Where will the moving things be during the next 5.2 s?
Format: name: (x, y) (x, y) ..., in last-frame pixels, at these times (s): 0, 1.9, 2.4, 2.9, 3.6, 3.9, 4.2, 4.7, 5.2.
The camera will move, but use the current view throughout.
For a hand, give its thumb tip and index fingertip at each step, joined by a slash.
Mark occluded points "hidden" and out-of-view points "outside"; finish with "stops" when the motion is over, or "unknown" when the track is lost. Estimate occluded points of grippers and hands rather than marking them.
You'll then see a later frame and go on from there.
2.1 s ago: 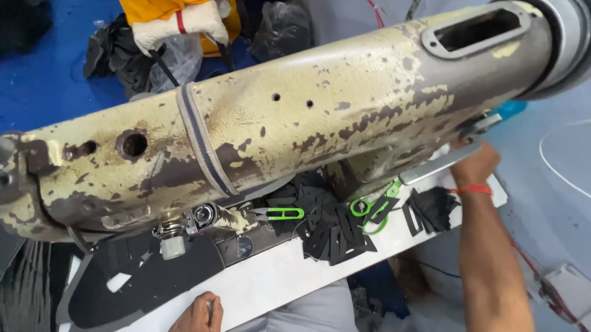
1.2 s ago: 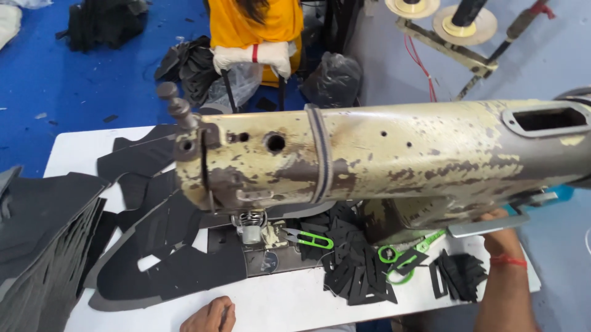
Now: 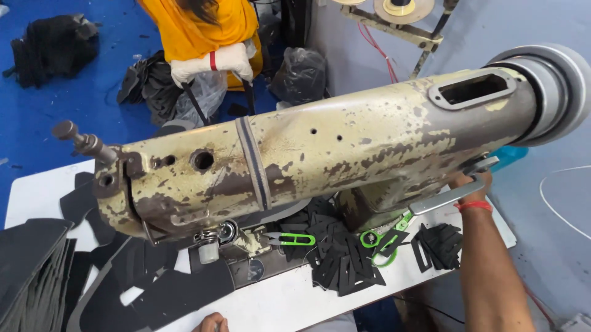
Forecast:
right hand: (448, 178)/(451, 179) (448, 172)/(454, 170) (439, 188)/(441, 188) (441, 181)/(445, 181) (439, 182)/(442, 180) (443, 176)/(443, 174) (474, 177)/(475, 174) (468, 180)/(478, 177) (440, 180)/(440, 184)

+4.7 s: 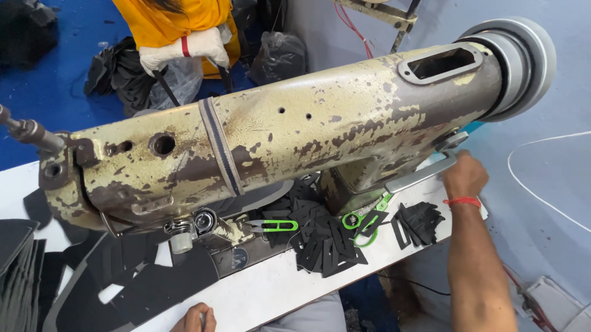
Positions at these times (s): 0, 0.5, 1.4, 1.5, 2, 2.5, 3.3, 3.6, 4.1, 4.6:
right hand: (447, 161)/(456, 158) (420, 163)/(421, 167) (422, 166)/(425, 168) (421, 165)/(424, 170) (421, 167)/(424, 169) (448, 163)/(450, 152) (446, 151)/(453, 152) (421, 170)/(421, 167) (425, 177)/(419, 172) (420, 161)/(422, 156)

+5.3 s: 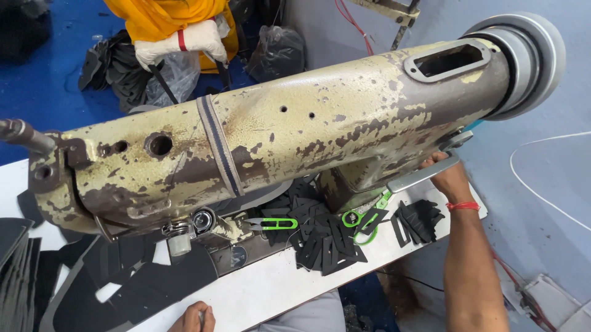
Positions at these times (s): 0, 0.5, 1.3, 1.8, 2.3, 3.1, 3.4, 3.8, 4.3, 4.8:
left hand: (208, 309)/(202, 308) (207, 311)/(200, 308) (204, 312)/(199, 308) (205, 309)/(201, 310) (204, 312)/(198, 312) (217, 309)/(213, 307) (348, 262)/(344, 248) (348, 296)/(350, 314) (296, 273)/(303, 290) outside/(256, 325)
right hand: (422, 164)/(431, 169) (418, 169)/(415, 170) (439, 151)/(442, 158) (420, 167)/(425, 169) (468, 149)/(468, 168) (488, 162)/(479, 180) (355, 310)/(358, 313) outside/(324, 320) (374, 301)/(371, 283) (453, 187)/(453, 180)

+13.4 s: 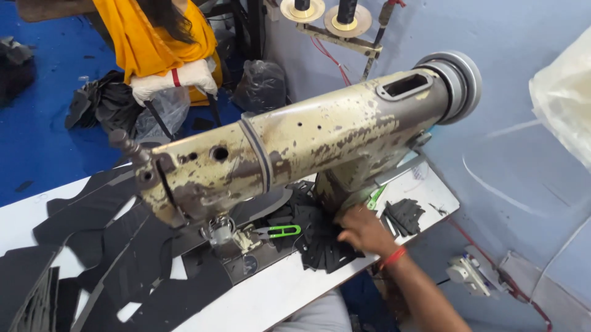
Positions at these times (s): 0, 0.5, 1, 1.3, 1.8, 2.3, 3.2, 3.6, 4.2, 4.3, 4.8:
small metal bobbin: hidden hidden hidden (218, 290) (232, 284) (238, 276) (266, 264) (287, 265) (248, 295) (268, 281) (272, 289)
right hand: (339, 235)/(342, 222) (333, 229)/(343, 229) (283, 290)/(287, 283) (241, 322)/(241, 312) (232, 294)/(231, 284) (239, 286)/(237, 266) (267, 272)/(264, 254) (291, 271)/(283, 261) (254, 307)/(242, 293) (270, 293)/(260, 281) (276, 293)/(268, 281)

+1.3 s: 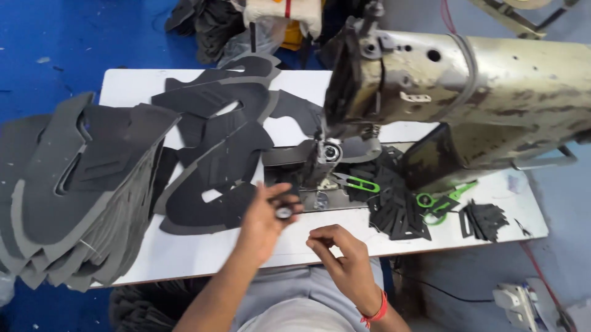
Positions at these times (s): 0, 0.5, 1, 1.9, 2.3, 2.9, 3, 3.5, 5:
small metal bobbin: (284, 212) (305, 209) (309, 206) (331, 208) (350, 217) (313, 226) (332, 222) (334, 231) (313, 221)
left hand: (255, 186)/(284, 190) (299, 195)/(308, 185) (300, 190)/(306, 179) (289, 187)/(298, 182) (198, 203)/(220, 213) (304, 247)/(315, 233) (299, 247)/(310, 249) (206, 204)/(227, 196) (301, 232)/(309, 230)
right hand: (309, 244)/(311, 235) (302, 218)/(309, 207) (307, 215)/(312, 196) (331, 215)/(331, 199) (353, 223)/(347, 211) (315, 238)/(308, 222) (332, 233)/(325, 219) (338, 235)/(331, 222) (318, 230)/(312, 215)

